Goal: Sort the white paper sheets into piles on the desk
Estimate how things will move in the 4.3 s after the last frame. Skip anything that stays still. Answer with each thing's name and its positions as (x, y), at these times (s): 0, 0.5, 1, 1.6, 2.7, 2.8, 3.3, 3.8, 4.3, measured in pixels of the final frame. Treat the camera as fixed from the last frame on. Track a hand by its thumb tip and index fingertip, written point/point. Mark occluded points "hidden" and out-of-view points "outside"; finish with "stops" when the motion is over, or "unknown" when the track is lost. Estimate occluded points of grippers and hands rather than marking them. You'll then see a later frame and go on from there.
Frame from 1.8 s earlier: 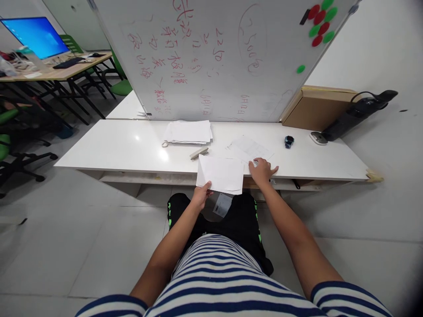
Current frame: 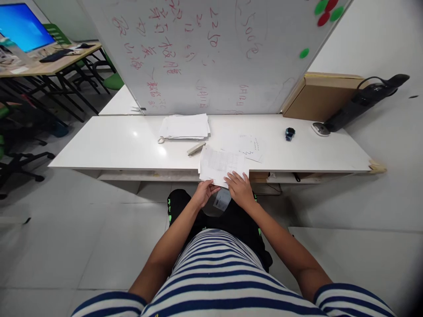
stack of white printed sheets: (223, 168) (227, 173) (221, 175) hidden (227, 144) (229, 148) (233, 167) (230, 171) (226, 170)
beige stapler: (196, 148) (196, 148) (196, 148) (196, 148) (196, 148) (196, 148) (204, 150) (205, 153) (205, 148)
left hand: (215, 179)/(217, 178) (216, 180)/(215, 176) (204, 178)/(205, 173) (188, 174)/(201, 171) (219, 149)/(218, 150) (220, 150)/(219, 153) (209, 149)/(207, 145) (205, 147)/(203, 154) (210, 143)/(208, 147)
right hand: (230, 184)/(223, 179) (245, 179)/(250, 172) (238, 171)/(237, 168) unknown

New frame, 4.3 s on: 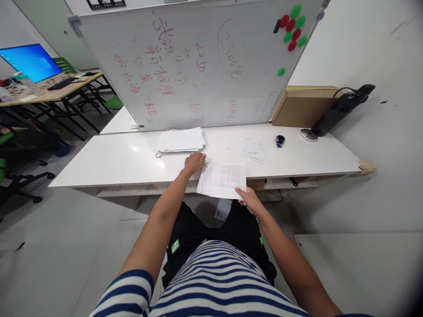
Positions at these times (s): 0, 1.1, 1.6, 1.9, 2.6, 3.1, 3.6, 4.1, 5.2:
stack of white printed sheets: (223, 180) (221, 178) (222, 180) (223, 178) (225, 178) (225, 178) (231, 180) (240, 182) (239, 161)
left hand: (205, 154)/(205, 158) (207, 158)/(206, 158) (206, 157)/(206, 158) (206, 158)/(206, 158) (207, 158)/(206, 158) (208, 158)/(207, 158) (205, 157)/(205, 158) (205, 158)/(206, 159) (177, 157)/(178, 157)
right hand: (234, 187)/(235, 189) (233, 186)/(233, 187) (234, 187)/(233, 188) (235, 185)/(235, 187) (237, 185)/(236, 186) (236, 185)/(236, 187) (244, 186)/(243, 188) (255, 190)/(253, 191) (245, 171)/(246, 172)

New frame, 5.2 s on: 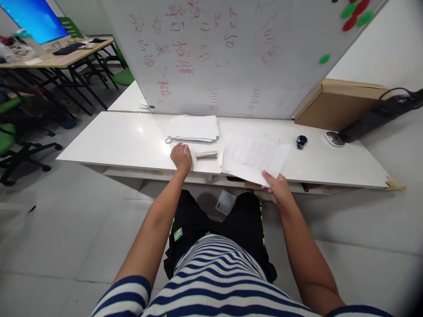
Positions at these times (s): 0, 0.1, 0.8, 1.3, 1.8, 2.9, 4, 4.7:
stack of white printed sheets: (255, 158) (245, 147) (195, 125) stops
white sheets with handwritten notes: (270, 145) (270, 145) (270, 145) (267, 145) (259, 147) (257, 157) (251, 150) (222, 193)
left hand: (187, 146)/(187, 146) (181, 148)/(177, 145) (182, 150)/(176, 146) (182, 150)/(177, 145) (182, 150)/(177, 145) (182, 149)/(177, 145) (183, 149)/(177, 145) (202, 185)/(210, 186)
right hand: (260, 171)/(260, 171) (252, 156)/(253, 155) (208, 128)/(218, 126) (262, 154)/(265, 151) (268, 155)/(268, 152) (254, 175)/(255, 164) (257, 169)/(253, 165) (237, 208)/(227, 205)

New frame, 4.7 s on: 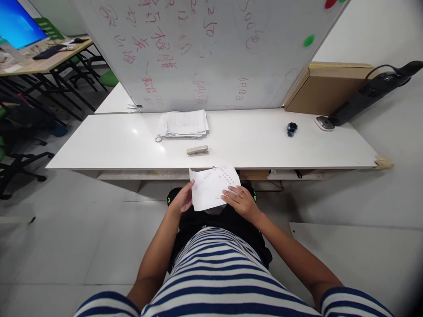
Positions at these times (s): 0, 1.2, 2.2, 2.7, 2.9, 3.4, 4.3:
white sheets with handwritten notes: (215, 187) (236, 149) (236, 168) (226, 167) (225, 166) (224, 166) (239, 166)
left hand: (195, 181)/(204, 181) (223, 146)/(221, 143) (203, 145)/(201, 140) (200, 146)/(202, 142) (201, 148)/(204, 145) (202, 148)/(205, 148) (188, 145)/(190, 146)
right hand: (231, 200)/(221, 197) (247, 150)/(247, 147) (248, 176)/(247, 177) (238, 173)/(238, 173) (237, 173)/(236, 173) (237, 173)/(236, 174) (252, 173)/(252, 172)

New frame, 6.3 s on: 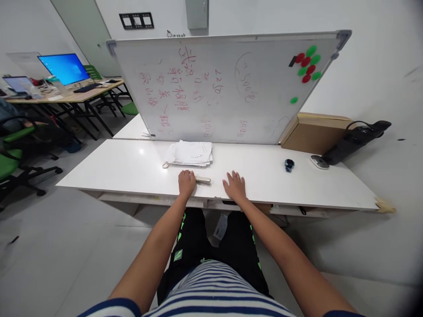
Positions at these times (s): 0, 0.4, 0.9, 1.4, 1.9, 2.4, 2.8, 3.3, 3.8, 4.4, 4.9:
white sheets with handwritten notes: (194, 151) (194, 151) (195, 150) (194, 151) (217, 163) (238, 196) (238, 199) (234, 202) (233, 202) (251, 207) (255, 217)
left hand: (191, 173)/(193, 173) (206, 160)/(205, 156) (207, 158)/(205, 159) (204, 150)/(204, 155) (222, 182)/(226, 176) (208, 188)/(211, 187) (211, 195)/(208, 201) (209, 199)/(203, 204) (208, 198)/(202, 203) (205, 164)/(206, 164) (201, 160)/(201, 162)
right hand: (224, 181)/(228, 173) (224, 180)/(228, 173) (224, 180)/(228, 173) (224, 179)/(228, 172) (236, 172)/(228, 171) (252, 205)/(250, 197) (254, 207)/(257, 201) (252, 206)/(250, 208) (248, 208)/(249, 205) (258, 218)/(263, 213) (265, 230)/(268, 225)

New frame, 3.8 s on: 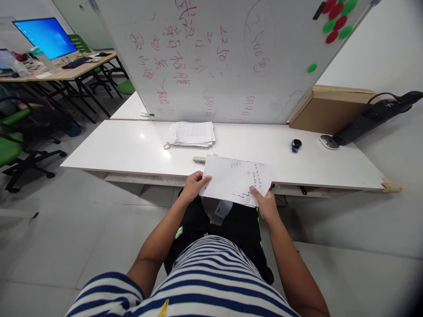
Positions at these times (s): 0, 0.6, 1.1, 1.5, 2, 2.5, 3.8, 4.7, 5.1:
stack of white printed sheets: (194, 133) (194, 133) (197, 130) (199, 130) (235, 154) (243, 181) (252, 159) (241, 168) (242, 162)
white sheets with handwritten notes: (236, 180) (253, 186) (257, 196) (252, 194) (253, 186) (263, 188) hidden hidden hidden
left hand: (210, 177)/(205, 181) (207, 143)/(208, 144) (203, 140)/(203, 142) (202, 135)/(198, 140) (232, 176)/(236, 169) (248, 209)/(251, 199) (232, 167)/(231, 165) (225, 161)/(223, 159) (225, 154)/(222, 153)
right hand: (251, 187)/(251, 184) (260, 196)/(264, 192) (266, 207)/(269, 203) (260, 205)/(263, 202) (253, 191)/(254, 187) (254, 190)/(252, 184) (253, 169)/(253, 166) (254, 164)/(256, 156) (255, 162)/(256, 157)

